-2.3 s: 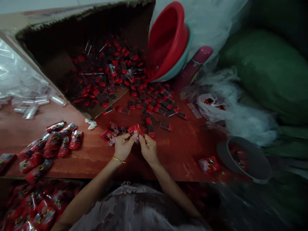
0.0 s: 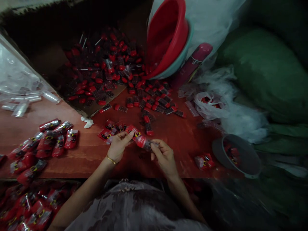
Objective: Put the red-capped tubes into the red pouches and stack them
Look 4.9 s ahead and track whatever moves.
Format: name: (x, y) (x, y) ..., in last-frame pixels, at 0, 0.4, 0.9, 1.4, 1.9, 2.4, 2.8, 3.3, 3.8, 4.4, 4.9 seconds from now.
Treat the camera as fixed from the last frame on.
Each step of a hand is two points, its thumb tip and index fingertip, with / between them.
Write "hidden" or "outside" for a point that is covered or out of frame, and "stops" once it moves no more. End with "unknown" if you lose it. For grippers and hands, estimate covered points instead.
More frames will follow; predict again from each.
red printed pouch: (136, 136) (132, 131) (129, 128) (132, 126) (124, 132) (124, 131) (125, 134) (80, 148) (57, 174) stops
red-capped tube: (146, 144) (144, 138) (141, 139) (139, 136) (135, 142) (133, 140) hidden hidden hidden hidden hidden
red printed pouch: hidden hidden hidden hidden hidden hidden hidden (126, 131) (126, 131) (126, 131) (131, 126)
left hand: (134, 133)/(134, 134) (139, 135)/(136, 140) (136, 134)/(135, 135) (135, 134)/(138, 138) (138, 136)/(140, 136) (132, 136)/(137, 134) (131, 138)/(138, 140) (87, 145)/(95, 145) (89, 133)/(84, 128) (120, 131)/(119, 123) (129, 129)/(130, 125)
right hand: (152, 144)/(150, 143) (148, 141)/(145, 140) (140, 143)/(138, 142) (141, 140)/(137, 142) (133, 144)/(130, 145) (130, 143)/(129, 143) (127, 145)/(131, 149) (121, 148)/(124, 146) (122, 145)/(123, 147) (122, 145)/(123, 148) (140, 135)/(139, 133)

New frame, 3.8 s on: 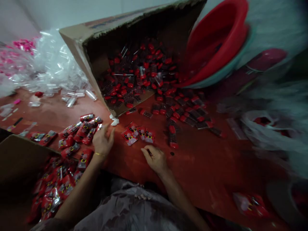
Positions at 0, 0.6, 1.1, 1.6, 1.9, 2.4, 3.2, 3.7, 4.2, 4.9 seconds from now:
red printed pouch: (148, 136) (148, 136) (155, 133) (158, 136) (155, 138) (158, 136) (158, 142) (162, 142) (163, 147) (161, 137)
red-capped tube: (173, 141) (173, 141) (173, 141) (173, 141) (173, 141) (173, 141) (175, 147) (176, 162) (169, 159) (167, 148)
left hand: (115, 130)/(112, 125) (143, 135)/(142, 127) (152, 135)/(153, 131) (161, 139)/(156, 144) (160, 141)/(155, 148) (159, 140)/(155, 143) (157, 137)/(155, 137) (158, 138)/(153, 138) (160, 143)/(156, 144) (165, 146)/(163, 144)
right hand: (143, 149)/(143, 151) (143, 149)/(143, 152) (164, 144)/(163, 141) (164, 141)/(160, 144) (162, 142)/(159, 149) (162, 143)/(159, 148) (183, 146)/(174, 140) (179, 161)/(174, 161) (170, 158)/(166, 159) (166, 153)/(162, 150)

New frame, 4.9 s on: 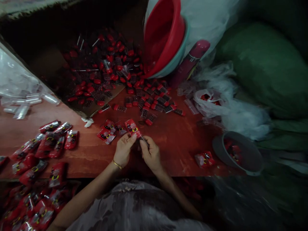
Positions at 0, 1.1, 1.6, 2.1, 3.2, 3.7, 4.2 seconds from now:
red printed pouch: (132, 128) (124, 127) (112, 137) (46, 157) stops
red-capped tube: (141, 137) (133, 138) hidden hidden hidden hidden hidden
red printed pouch: hidden hidden hidden (120, 129) (130, 132) (128, 132) (127, 131)
red-capped tube: (150, 119) (150, 119) (150, 119) (149, 124) (147, 127) (147, 127) (147, 132)
left hand: (137, 136)/(137, 134) (131, 134)/(135, 138) (122, 139)/(126, 140) (61, 140)/(76, 134) (133, 133)/(134, 132) (131, 131)/(130, 130) (125, 127)/(123, 130)
right hand: (140, 142)/(138, 140) (136, 142)/(134, 142) (121, 139)/(126, 146) (149, 124)/(153, 118) (136, 133)/(133, 137) (137, 131)/(133, 133) (147, 135)/(147, 130)

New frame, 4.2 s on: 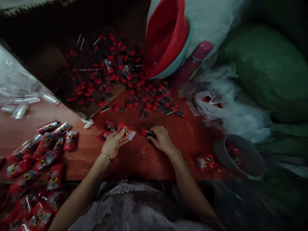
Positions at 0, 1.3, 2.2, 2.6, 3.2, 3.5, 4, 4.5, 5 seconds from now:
red printed pouch: (127, 132) (130, 128) (129, 131) (127, 133) (124, 128) (126, 131) (114, 137) (14, 189) (10, 173)
red-capped tube: (148, 134) (143, 140) (142, 140) (139, 143) (136, 140) (137, 141) hidden hidden hidden
red-capped tube: hidden hidden hidden hidden hidden hidden (144, 112) (144, 116) (145, 119)
left hand: (126, 129)/(124, 132) (137, 136)/(134, 135) (137, 137)/(137, 137) (139, 137)/(144, 138) (134, 135)/(138, 134) (136, 136)/(141, 136) (122, 142)/(128, 142) (27, 150)/(52, 140) (122, 132)/(123, 127)
right hand: (148, 137)/(148, 132) (140, 142)/(138, 141) (139, 141)/(138, 141) (136, 144)/(134, 145) (134, 144)/(132, 144) (134, 143)/(132, 145) (116, 149)/(126, 147) (137, 116)/(139, 107) (142, 138)/(143, 130)

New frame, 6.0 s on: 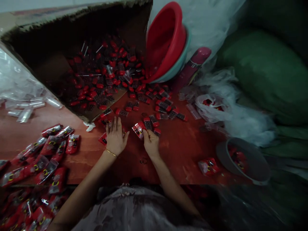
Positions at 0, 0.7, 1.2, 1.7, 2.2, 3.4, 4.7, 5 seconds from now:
red printed pouch: (139, 130) (135, 134) (137, 134) (142, 143) (137, 135) (136, 132) (134, 133) (131, 129)
red-capped tube: (157, 132) (157, 132) (158, 138) (152, 152) (146, 145) (148, 146) (146, 144) (142, 141)
left hand: (128, 131)/(120, 119) (139, 132)/(137, 131) (138, 130)/(135, 134) (142, 137)/(141, 137) (143, 139)/(142, 139) (146, 139)/(147, 140) (146, 140)/(148, 140) (142, 135)/(144, 136)
right hand: (144, 130)/(141, 136) (146, 134)/(142, 139) (161, 142)/(159, 140) (157, 150)/(152, 152) (150, 147)/(147, 145) (148, 150)/(145, 145) (145, 145)/(141, 144) (141, 147)/(138, 146)

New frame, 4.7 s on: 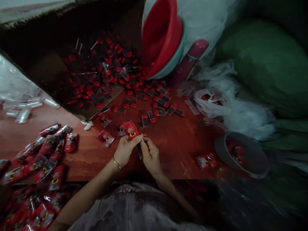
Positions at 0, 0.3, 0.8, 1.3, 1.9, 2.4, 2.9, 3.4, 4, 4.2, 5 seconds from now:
red printed pouch: (130, 130) (127, 126) (105, 140) (63, 146) stops
red printed pouch: (121, 130) (121, 130) (121, 130) (119, 131) (127, 124) (129, 131) (127, 130) (132, 135) (128, 127) (127, 127) (122, 130)
red-capped tube: (144, 119) (144, 119) (144, 119) (142, 127) (145, 129) (145, 129) (148, 135) (144, 143) (138, 137) (137, 137) (128, 142)
left hand: (142, 136)/(144, 137) (137, 132)/(140, 133) (112, 144)/(117, 146) (124, 136)/(122, 127) unknown
right hand: (141, 141)/(138, 141) (138, 144)/(135, 143) (119, 142)/(125, 132) (139, 137)/(139, 133) (131, 129)/(129, 132) (135, 131)/(136, 140) (150, 139)/(147, 136) (144, 144)/(141, 145) (136, 140)/(135, 142) (134, 138)/(133, 140) (124, 147)/(130, 143)

